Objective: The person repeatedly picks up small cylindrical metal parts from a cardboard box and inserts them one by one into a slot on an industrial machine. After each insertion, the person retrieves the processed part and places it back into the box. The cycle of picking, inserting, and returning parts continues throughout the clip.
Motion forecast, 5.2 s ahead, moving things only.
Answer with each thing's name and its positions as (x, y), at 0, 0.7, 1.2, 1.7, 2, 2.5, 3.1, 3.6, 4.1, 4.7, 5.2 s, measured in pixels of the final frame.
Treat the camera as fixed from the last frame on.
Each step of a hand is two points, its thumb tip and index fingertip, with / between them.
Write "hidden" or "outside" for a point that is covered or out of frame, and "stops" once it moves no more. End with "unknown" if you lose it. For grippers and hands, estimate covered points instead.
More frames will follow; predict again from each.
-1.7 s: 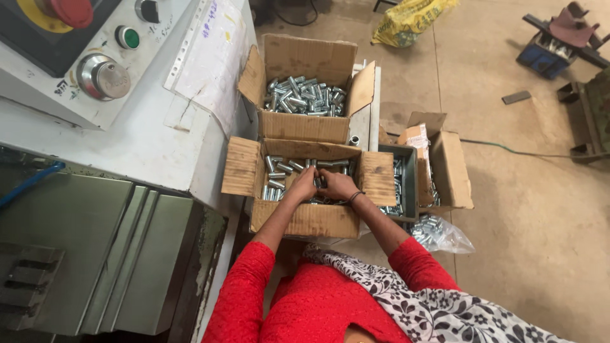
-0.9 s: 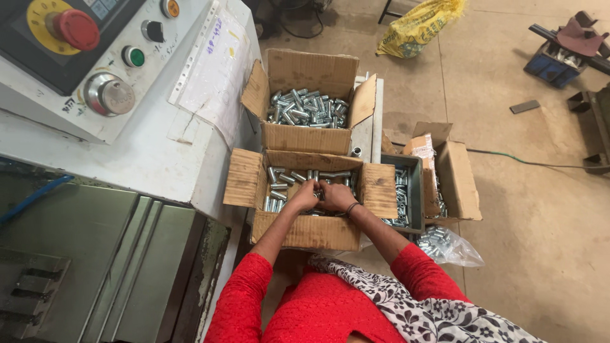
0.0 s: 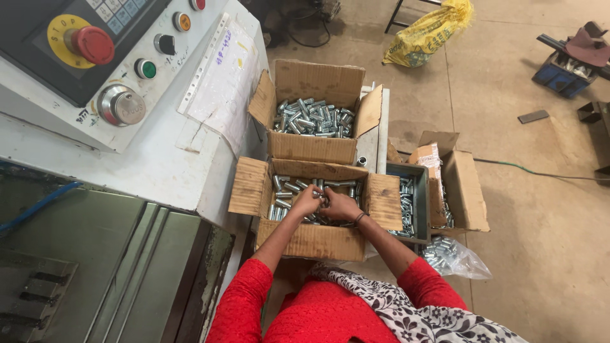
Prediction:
bunch of small silver metal cylinders: (321, 197) (323, 209) (322, 207) (326, 209) (325, 207) (324, 207) (328, 210) (323, 207) (324, 202) (317, 197) (280, 238)
small silver metal cylinder: hidden hidden hidden hidden hidden hidden hidden hidden hidden (345, 221) (289, 219)
left hand: (330, 195)/(326, 186) (330, 189)/(334, 197) (326, 186)/(335, 196) (328, 202)/(337, 196) (328, 189)/(338, 194) (329, 189)/(330, 188) (340, 196)/(342, 193) (326, 192)/(330, 189) (328, 189)/(326, 186) (316, 186)/(315, 181) (265, 231)/(267, 214)
right hand: (319, 212)/(324, 193) (323, 216)/(317, 201) (328, 210)/(323, 199) (333, 202)/(331, 191) (332, 204)/(332, 188) (347, 191)/(341, 186) (354, 191)/(349, 171) (349, 222)/(339, 214) (351, 230)/(345, 218) (346, 229)/(341, 220) (295, 224)/(284, 210)

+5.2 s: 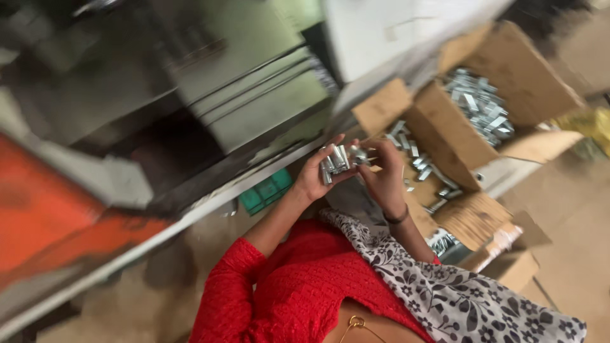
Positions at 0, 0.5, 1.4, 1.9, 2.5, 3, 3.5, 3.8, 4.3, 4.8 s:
bunch of small silver metal cylinders: (335, 163) (236, 188) (121, 45) (115, 68) (107, 67) (110, 66) (111, 68) (114, 68) (110, 70) (91, 76)
small silver metal cylinder: (359, 154) (239, 177) (130, 71) (82, 24) outside outside outside outside outside hidden
left hand: (329, 147)/(342, 137) (230, 179)/(229, 169) (110, 30)/(106, 18) (106, 52)/(103, 43) (102, 48)/(103, 41) (105, 48)/(107, 40) (107, 51)/(109, 43) (110, 54)/(111, 45) (106, 54)/(106, 47) (85, 60)/(82, 51)
right hand: (359, 163)/(364, 144) (240, 187)/(232, 172) (148, 22)/(143, 24) (77, 6)/(73, 7) outside outside outside outside outside (47, 32)/(30, 10)

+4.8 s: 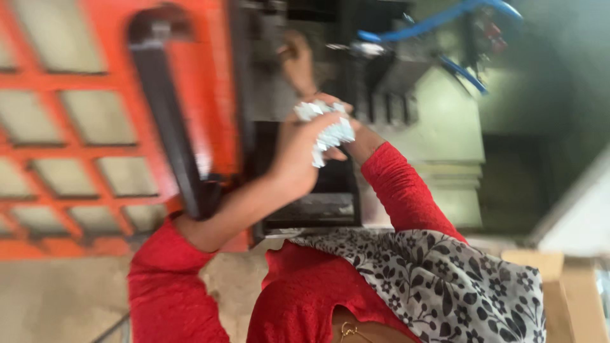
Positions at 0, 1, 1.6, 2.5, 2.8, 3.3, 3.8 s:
bunch of small silver metal cylinders: (326, 128) (321, 233) (325, 279) (290, 313) (295, 308) (307, 308) (314, 303)
left hand: (334, 115)/(333, 104) (327, 223)/(330, 210) (322, 272)/(333, 256) (285, 295)/(294, 280) (292, 288)/(298, 275) (306, 285)/(315, 273) (314, 281)/(326, 274)

